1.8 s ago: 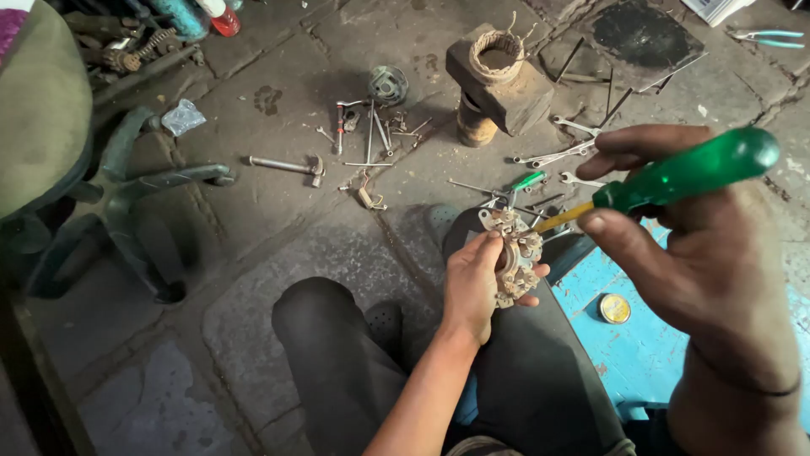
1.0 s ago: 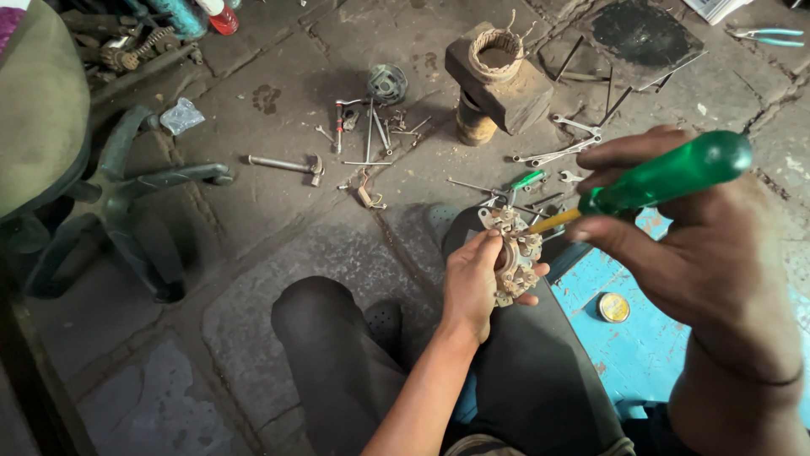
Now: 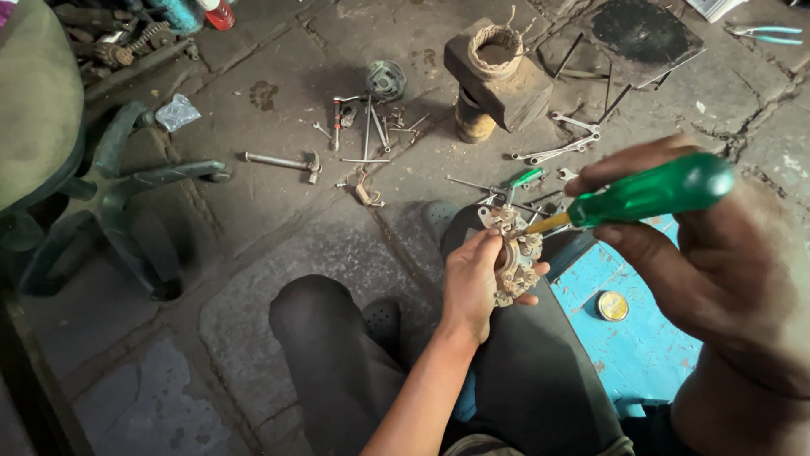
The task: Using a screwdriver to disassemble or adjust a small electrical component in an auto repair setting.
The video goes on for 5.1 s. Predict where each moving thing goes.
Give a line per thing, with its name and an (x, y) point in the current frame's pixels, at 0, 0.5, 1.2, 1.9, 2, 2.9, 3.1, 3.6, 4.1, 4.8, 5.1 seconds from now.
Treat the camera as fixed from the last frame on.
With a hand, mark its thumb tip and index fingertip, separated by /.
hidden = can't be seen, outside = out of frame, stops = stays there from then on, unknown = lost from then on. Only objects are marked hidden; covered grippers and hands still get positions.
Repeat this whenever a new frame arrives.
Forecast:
large green-handled screwdriver with yellow shaft: (614, 205) (627, 182) (632, 195) (597, 218) (612, 239) (650, 204) (694, 226) (665, 233) (532, 254) (640, 273) (680, 326)
metal alternator rectifier assembly: (514, 255) (515, 257) (518, 258) (521, 260) (523, 263) (520, 262) (523, 273) (520, 275) stops
left hand: (493, 231)/(522, 227) (494, 232)/(522, 229) (497, 234)/(528, 235) (501, 237)/(531, 239) (506, 239)/(535, 246) (502, 238)/(529, 247) (515, 246)/(535, 259) (513, 256)/(534, 263) (507, 254)/(532, 261) (522, 275)/(525, 259) (528, 304)/(525, 238)
right hand: (600, 233)/(599, 181) (591, 205)/(632, 129) (586, 197)/(691, 103) (628, 183)/(645, 172) (674, 262)/(658, 262) (768, 140)/(654, 169) (736, 256)/(662, 293) (698, 249)/(643, 287) (668, 194)/(634, 270) (681, 303)/(622, 316) (718, 382)/(702, 418)

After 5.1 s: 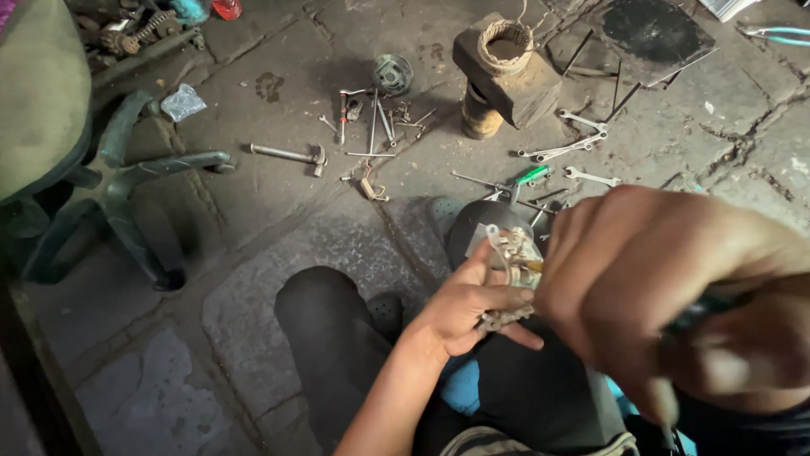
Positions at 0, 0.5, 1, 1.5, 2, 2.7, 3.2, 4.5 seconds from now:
large green-handled screwdriver with yellow shaft: (677, 317) (610, 285) (542, 253) (681, 238) (700, 272) (674, 253) (542, 239) (675, 307)
metal alternator rectifier assembly: (513, 272) (505, 278) (501, 270) (503, 264) (497, 244) (489, 246) (491, 245) (440, 273)
left hand: (525, 298)/(524, 233) (515, 299)/(524, 245) (517, 289)/(512, 238) (518, 278)/(514, 232) (466, 212)/(508, 196) (456, 213)/(508, 217) (460, 219)/(499, 217) (405, 236)/(469, 241)
right hand: (714, 370)/(697, 408) (632, 255)/(651, 306) (649, 246)/(642, 300) (809, 191)/(694, 248) outside (788, 268)/(774, 296) (495, 239)/(505, 221) (650, 256)/(665, 247)

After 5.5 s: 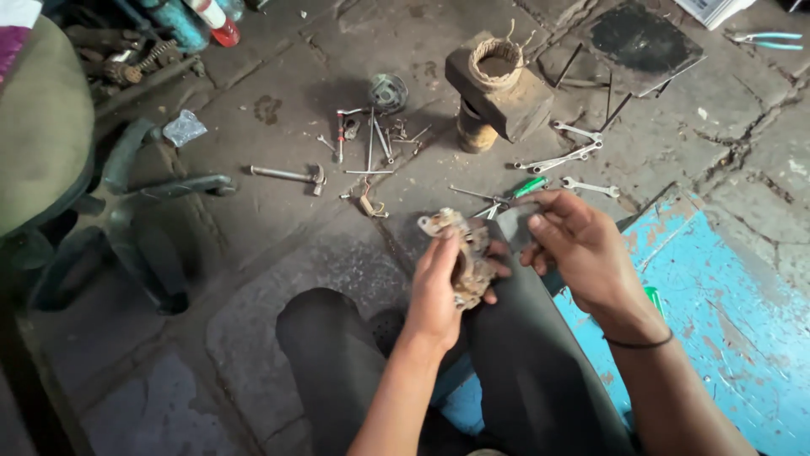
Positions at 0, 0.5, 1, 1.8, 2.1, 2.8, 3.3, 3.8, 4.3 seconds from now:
metal alternator rectifier assembly: (464, 257) (491, 252) (498, 251) (480, 241) (479, 243) (478, 247) (476, 246) (477, 246) (495, 251)
small gray piece of sandpaper: (516, 225) (526, 222) (530, 243) (500, 247) (495, 242) (491, 241) (488, 244) (487, 251) (532, 247)
left hand: (447, 232)/(481, 227) (459, 222)/(510, 227) (474, 215)/(511, 207) (449, 229)/(487, 211) (450, 234)/(492, 209) (452, 239)/(489, 220) (450, 237)/(489, 222) (446, 239)/(485, 224) (445, 233)/(485, 216)
right hand: (533, 220)/(520, 208) (538, 224)/(527, 201) (537, 234)/(534, 235) (505, 237)/(508, 240) (498, 242)/(510, 244) (493, 240)/(507, 243) (493, 245)/(508, 245) (488, 248)/(502, 250) (540, 232)/(535, 240)

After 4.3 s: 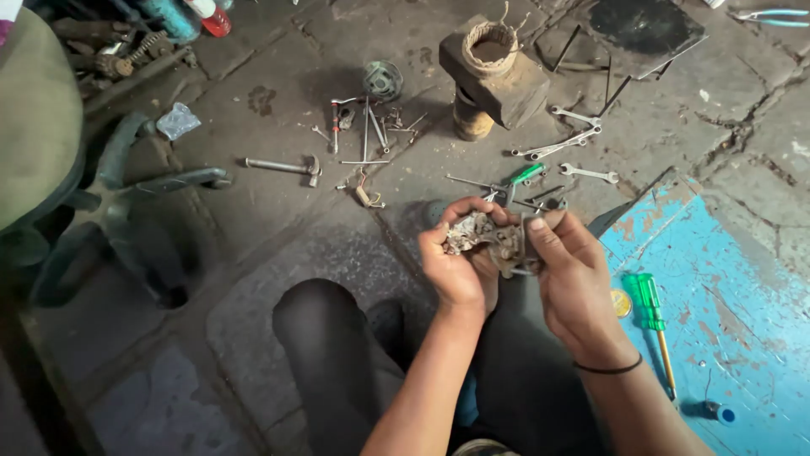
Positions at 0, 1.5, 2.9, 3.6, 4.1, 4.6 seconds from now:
metal alternator rectifier assembly: (491, 241) (463, 231) (477, 229) stops
small gray piece of sandpaper: (528, 237) (476, 228) (493, 226) (490, 239) (492, 230) (493, 230)
left hand: (439, 224)/(480, 206) (294, 370)/(311, 371) (333, 415)/(343, 416) (333, 425)/(341, 425) stops
right hand: (537, 221)/(532, 229) (474, 234)/(486, 231) (494, 231)/(507, 230) stops

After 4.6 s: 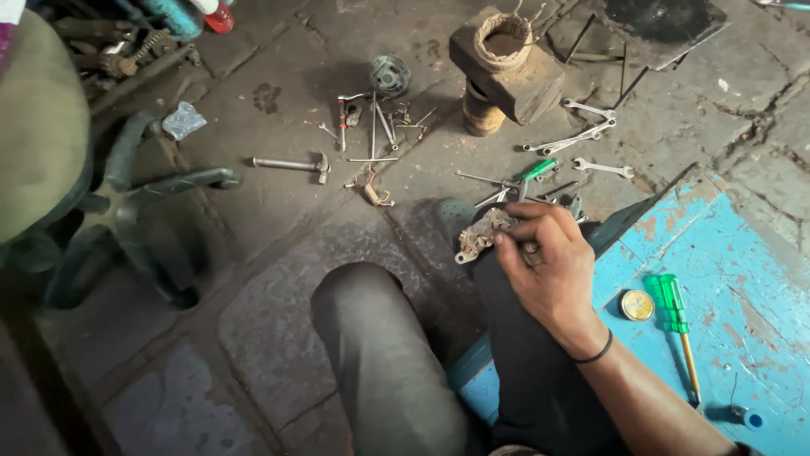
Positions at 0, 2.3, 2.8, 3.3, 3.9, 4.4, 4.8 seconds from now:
small gray piece of sandpaper: (501, 233) (498, 238) (511, 226) (527, 232) (509, 233) (506, 229) (499, 221)
right hand: (499, 238)/(516, 238) (496, 241)/(510, 243) (516, 226)/(522, 224) (538, 218)/(526, 223) (511, 239)/(516, 211) (510, 234)/(513, 222) (502, 227)/(508, 220)

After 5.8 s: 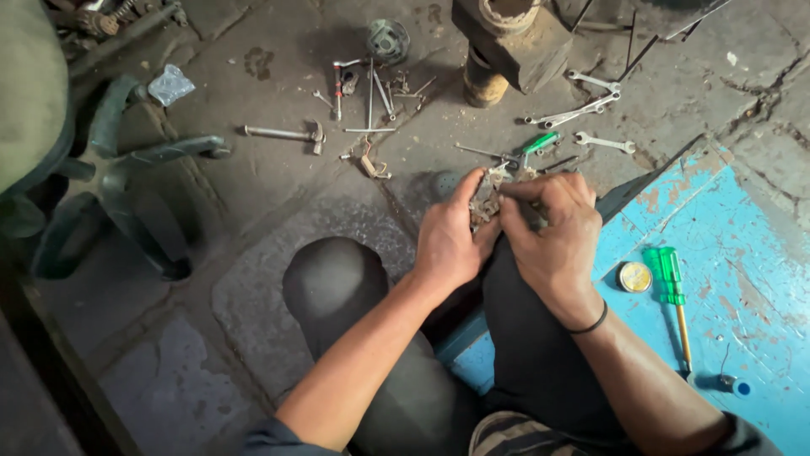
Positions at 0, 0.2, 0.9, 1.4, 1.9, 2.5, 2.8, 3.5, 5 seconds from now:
small gray piece of sandpaper: (502, 193) (505, 205) (525, 195) (515, 196) (507, 200) (508, 201) (506, 202) (505, 200) (514, 203)
right hand: (507, 202)/(510, 192) (504, 209)/(511, 198) (534, 195)/(537, 178) (519, 204)/(522, 195) (511, 207)/(513, 192) (512, 209)/(519, 195) (509, 208)/(515, 197) (507, 207)/(513, 199) (517, 206)/(530, 194)

